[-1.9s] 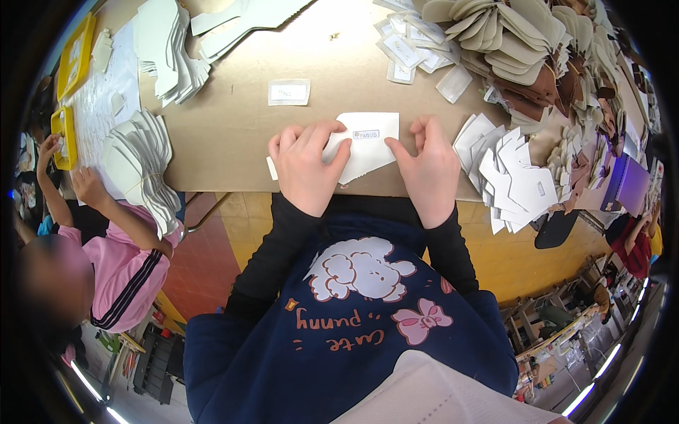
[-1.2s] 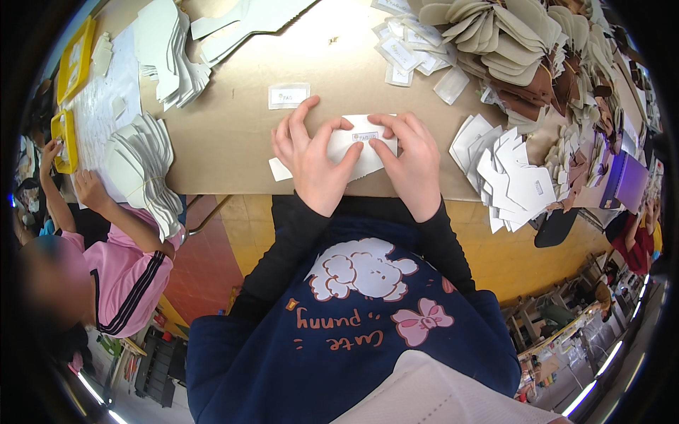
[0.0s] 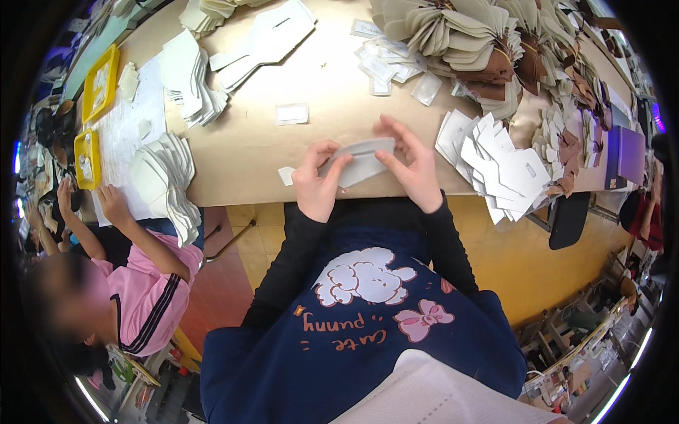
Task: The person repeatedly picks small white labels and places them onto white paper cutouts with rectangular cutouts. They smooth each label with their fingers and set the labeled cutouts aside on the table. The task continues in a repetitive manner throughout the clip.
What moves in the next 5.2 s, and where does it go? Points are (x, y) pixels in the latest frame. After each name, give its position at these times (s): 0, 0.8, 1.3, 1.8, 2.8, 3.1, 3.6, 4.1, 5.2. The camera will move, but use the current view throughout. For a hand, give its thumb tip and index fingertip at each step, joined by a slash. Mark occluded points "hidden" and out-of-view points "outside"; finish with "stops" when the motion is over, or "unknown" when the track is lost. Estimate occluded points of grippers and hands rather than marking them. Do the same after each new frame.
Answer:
white slotted cutout with label: (359, 162) (520, 176) stops
white slotted cutout: (275, 35) (274, 34) (255, 52) (294, 152) (397, 192) (367, 155) (363, 148) stops
small white printed label: (292, 113) (292, 113) (292, 114) (359, 145) (368, 136) (369, 138) stops
left hand: (348, 160)/(336, 148) (273, 52)/(249, 42) (239, 72)/(226, 66) (275, 155)/(269, 140) (359, 157)/(358, 132) (353, 159)/(338, 126) (351, 149)/(345, 140) (352, 152)/(343, 142) (352, 151)/(350, 141)
right hand: (376, 149)/(377, 126) (531, 181)/(543, 170) (307, 115)/(312, 89) (377, 136)/(371, 128) (434, 185)/(426, 169) (399, 149)/(403, 121) (392, 149)/(391, 139) stops

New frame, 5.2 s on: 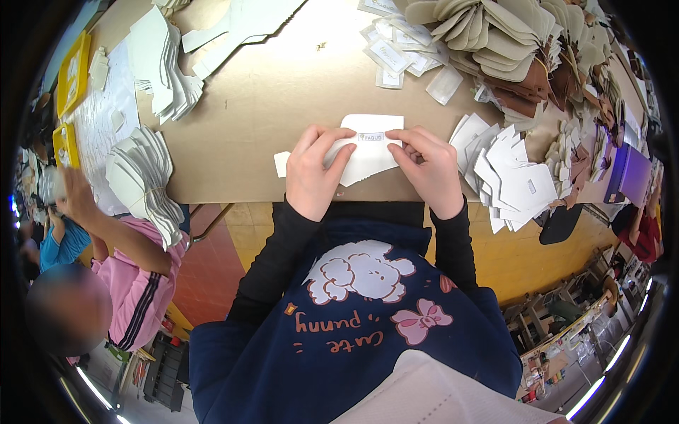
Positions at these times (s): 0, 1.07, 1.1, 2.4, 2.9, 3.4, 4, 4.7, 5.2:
left hand: (349, 146)/(348, 134) (349, 149)/(350, 137) (349, 149)/(350, 137) (353, 148)/(350, 122) (353, 147)/(350, 122) (359, 147)/(352, 121) (358, 146)/(350, 120) (348, 134)/(339, 125) (349, 138)/(343, 122)
right hand: (394, 149)/(391, 136) (392, 151)/(388, 135) (392, 151)/(388, 135) (383, 145)/(385, 127) (385, 145)/(385, 129) (386, 148)/(382, 137) (393, 157)/(381, 141) (390, 171)/(380, 144) (405, 151)/(408, 127)

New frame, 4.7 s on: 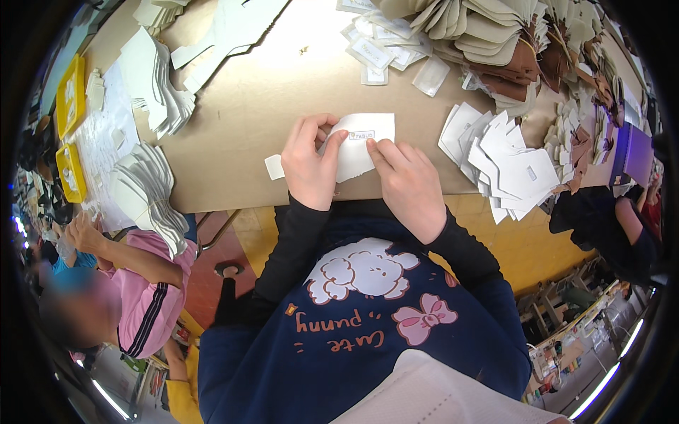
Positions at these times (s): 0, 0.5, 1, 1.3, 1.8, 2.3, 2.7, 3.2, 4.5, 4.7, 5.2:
white slotted cutout: (356, 146) (356, 147) (376, 194) (384, 207) (383, 209) (380, 205) (370, 199) (526, 174) stops
small white printed label: (362, 135) (362, 135) (387, 180) (395, 193) (393, 196) (390, 191) (379, 188) (531, 173) stops
white slotted cutout: (240, 22) (240, 22) (240, 22) (240, 22) (240, 22) (240, 22) (240, 22) (240, 22) (231, 118) (293, 162) (347, 157)
small white printed label: hidden hidden hidden hidden hidden hidden hidden hidden (345, 128) (352, 135) (354, 139)
left hand: (340, 134)/(331, 126) (342, 139)/(333, 123) (366, 187)/(351, 132) (383, 211)/(359, 118) (383, 214)/(352, 122) (379, 208)/(338, 108) (374, 205)/(344, 111) (262, 47)/(231, 25) (215, 122)/(210, 111) (275, 150)/(266, 130) (334, 143)/(323, 121)
right hand: (385, 168)/(373, 141) (398, 147)/(399, 123) (397, 195)/(390, 185) (406, 205)/(399, 195) (404, 210)/(396, 197) (401, 206)/(393, 192) (396, 196)/(395, 183) (542, 184)/(563, 179) (361, 126)/(357, 118) (374, 128)/(372, 113) (378, 150)/(384, 154)

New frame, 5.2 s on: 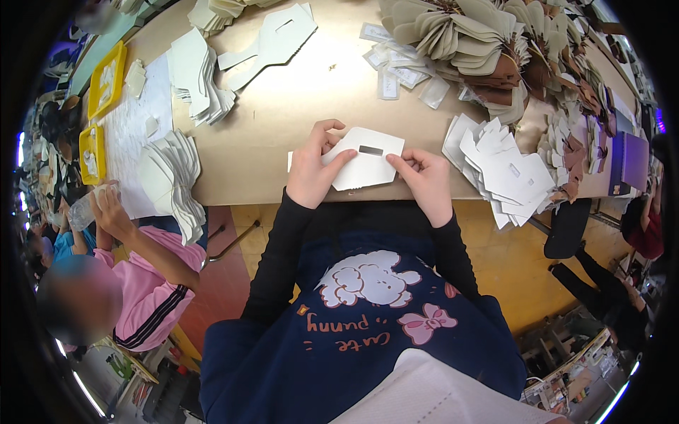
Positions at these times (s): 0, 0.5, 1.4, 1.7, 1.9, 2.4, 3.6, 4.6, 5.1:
white slotted cutout: (363, 161) (365, 163) (365, 162) (365, 163) (369, 202) (376, 193) stops
small white printed label: (369, 149) (371, 152) (371, 152) (371, 152) (371, 152) (373, 148) (388, 173) (381, 173) (397, 169)
left hand: (352, 149)/(343, 131) (353, 157)/(348, 146) (351, 153)/(344, 144) (352, 153)/(345, 143) (344, 164)/(343, 153) (363, 153)/(354, 138) (377, 177)/(377, 180) (374, 173)/(363, 170) (386, 178)/(397, 156)
right hand: (390, 158)/(395, 164) (392, 160)/(399, 163) (390, 156)/(400, 163) (389, 158)/(401, 166) (397, 187)/(409, 190) (413, 156)/(420, 144) (415, 173)/(405, 170) (404, 175)/(401, 177) (399, 174)/(396, 170)

